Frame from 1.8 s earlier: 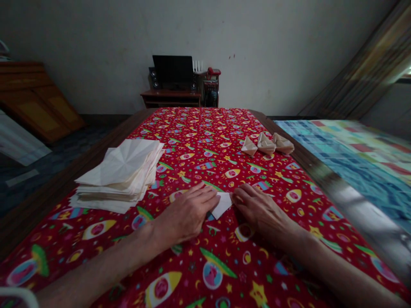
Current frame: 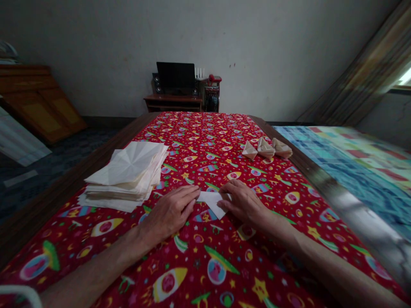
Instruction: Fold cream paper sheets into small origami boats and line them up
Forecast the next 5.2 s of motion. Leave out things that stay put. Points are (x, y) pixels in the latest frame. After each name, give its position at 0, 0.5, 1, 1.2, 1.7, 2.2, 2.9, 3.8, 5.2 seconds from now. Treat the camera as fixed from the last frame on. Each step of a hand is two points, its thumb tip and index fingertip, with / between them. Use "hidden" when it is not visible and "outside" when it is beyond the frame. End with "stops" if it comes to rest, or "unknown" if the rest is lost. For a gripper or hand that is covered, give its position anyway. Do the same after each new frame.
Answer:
folded cream origami paper: (213, 203) (216, 202) (217, 200) (220, 178) (210, 181) (212, 184) (219, 195) (218, 197) (215, 201)
left hand: (195, 201)/(203, 192) (199, 200)/(206, 196) (200, 194)/(207, 192) (204, 188)/(207, 187) (218, 191)/(217, 192) (218, 192)/(218, 193) (211, 191)/(209, 199) (206, 193)/(218, 184) (204, 204)/(216, 192)
right hand: (222, 202)/(222, 196) (224, 194)/(224, 199) (223, 197)/(230, 199) (230, 187)/(232, 189) (220, 202)/(215, 190) (220, 199)/(209, 193) (228, 192)/(223, 191) (233, 194)/(229, 192) (224, 204)/(223, 205)

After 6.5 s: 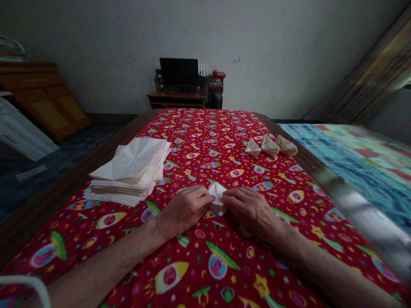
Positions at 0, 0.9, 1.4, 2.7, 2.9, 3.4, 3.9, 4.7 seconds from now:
left hand: (212, 204)/(216, 202) (216, 199)/(217, 199) (213, 201)/(215, 202) (213, 205)/(220, 201) (213, 202)/(216, 203) (209, 198)/(206, 202) (209, 199)/(205, 198) (215, 205)/(223, 193)
right hand: (227, 206)/(222, 203) (228, 208)/(221, 206) (227, 211)/(218, 206) (230, 202)/(227, 204) (227, 204)/(221, 197) (225, 196)/(226, 202) (225, 192)/(229, 198) (224, 191)/(229, 197)

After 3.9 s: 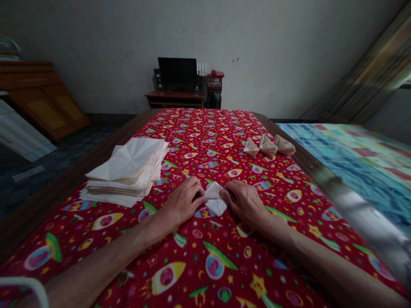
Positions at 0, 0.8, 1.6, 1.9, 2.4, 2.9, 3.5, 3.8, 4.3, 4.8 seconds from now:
folded cream origami paper: (215, 198) (217, 200) (218, 200) (215, 200) (215, 199) (214, 197) (214, 198) (215, 198) (217, 184) (215, 195)
left hand: (207, 199)/(203, 198) (212, 205)/(221, 193) (211, 213)/(221, 198) (211, 213)/(221, 197) (202, 212)/(212, 198) (199, 198)/(208, 183) (207, 195)/(204, 195) (208, 193)/(204, 200) (213, 182)/(213, 183) (210, 194)/(212, 173)
right hand: (223, 192)/(227, 198) (222, 191)/(227, 197) (225, 189)/(228, 194) (226, 213)/(213, 196) (233, 217)/(220, 197) (228, 205)/(226, 209) (224, 199)/(229, 208) (223, 200)/(229, 209) (225, 190)/(222, 198) (227, 188)/(225, 177)

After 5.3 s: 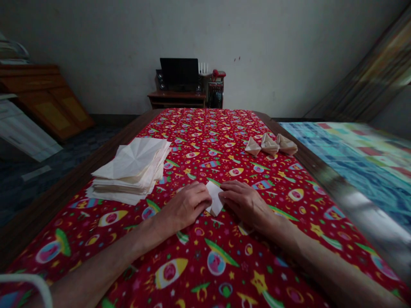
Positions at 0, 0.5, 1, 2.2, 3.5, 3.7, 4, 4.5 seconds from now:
folded cream origami paper: (215, 197) (213, 197) (212, 198) (210, 191) (213, 190) (213, 190) (210, 187) (212, 191)
left hand: (208, 201)/(210, 203) (201, 213)/(217, 219) (206, 211)/(215, 202) (201, 193)/(199, 199) (207, 209)/(218, 197) (208, 210)/(217, 196) (208, 213)/(216, 197) (198, 214)/(207, 198)
right hand: (225, 199)/(221, 202) (225, 205)/(220, 203) (228, 212)/(217, 209) (221, 190)/(225, 195) (219, 189)/(224, 191) (221, 189)/(224, 192) (217, 212)/(208, 197) (229, 221)/(219, 198)

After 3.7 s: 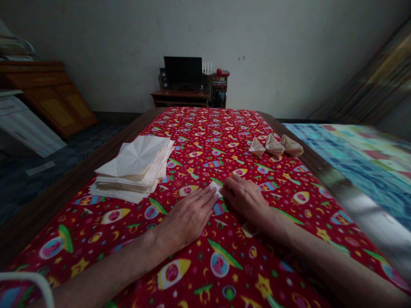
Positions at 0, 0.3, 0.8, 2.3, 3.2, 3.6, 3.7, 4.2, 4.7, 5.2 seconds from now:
folded cream origami paper: (216, 190) (213, 188) (215, 191) (214, 190) (221, 188) (218, 190) (219, 190) (221, 189) (223, 191) (220, 201)
left hand: (211, 210)/(220, 196) (211, 213)/(219, 197) (201, 214)/(210, 198) (210, 193)/(204, 198) (215, 187)/(215, 191) (223, 193)/(222, 194) (225, 195)/(222, 192) (218, 193)/(218, 192) (220, 195)/(217, 197) (213, 198)/(218, 199)
right hand: (224, 190)/(227, 193) (221, 213)/(211, 197) (232, 223)/(223, 198) (229, 207)/(219, 204) (232, 191)/(230, 180) (227, 199)/(219, 184) (227, 200)/(219, 184) (227, 199)/(220, 193) (229, 194)/(229, 198) (230, 202)/(231, 206)

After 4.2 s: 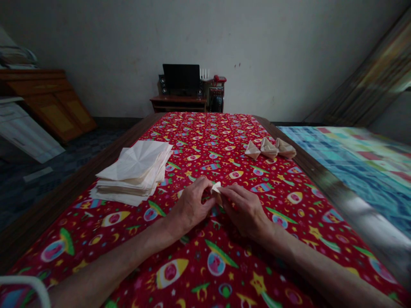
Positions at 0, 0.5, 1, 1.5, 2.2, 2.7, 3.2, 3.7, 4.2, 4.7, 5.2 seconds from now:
folded cream origami paper: (217, 191) (220, 193) (217, 202) (218, 205) (217, 206) (217, 207) (216, 207) (216, 206) (217, 206) (217, 205) (215, 191)
left hand: (215, 194)/(215, 193) (217, 197)/(214, 198) (211, 200)/(215, 201) (215, 211)/(220, 208) (209, 204)/(208, 207) (210, 203)/(207, 207) (209, 201)/(205, 204) (209, 201)/(206, 200) (219, 201)/(210, 194) (212, 207)/(202, 203) (205, 192)/(208, 195)
right hand: (223, 199)/(217, 194) (225, 196)/(225, 199) (227, 203)/(227, 207) (231, 212)/(223, 209) (227, 208)/(226, 211) (225, 204)/(229, 211) (226, 205)/(227, 208) (228, 210)/(224, 204) (229, 212)/(224, 200) (226, 204)/(229, 209) (220, 204)/(220, 206)

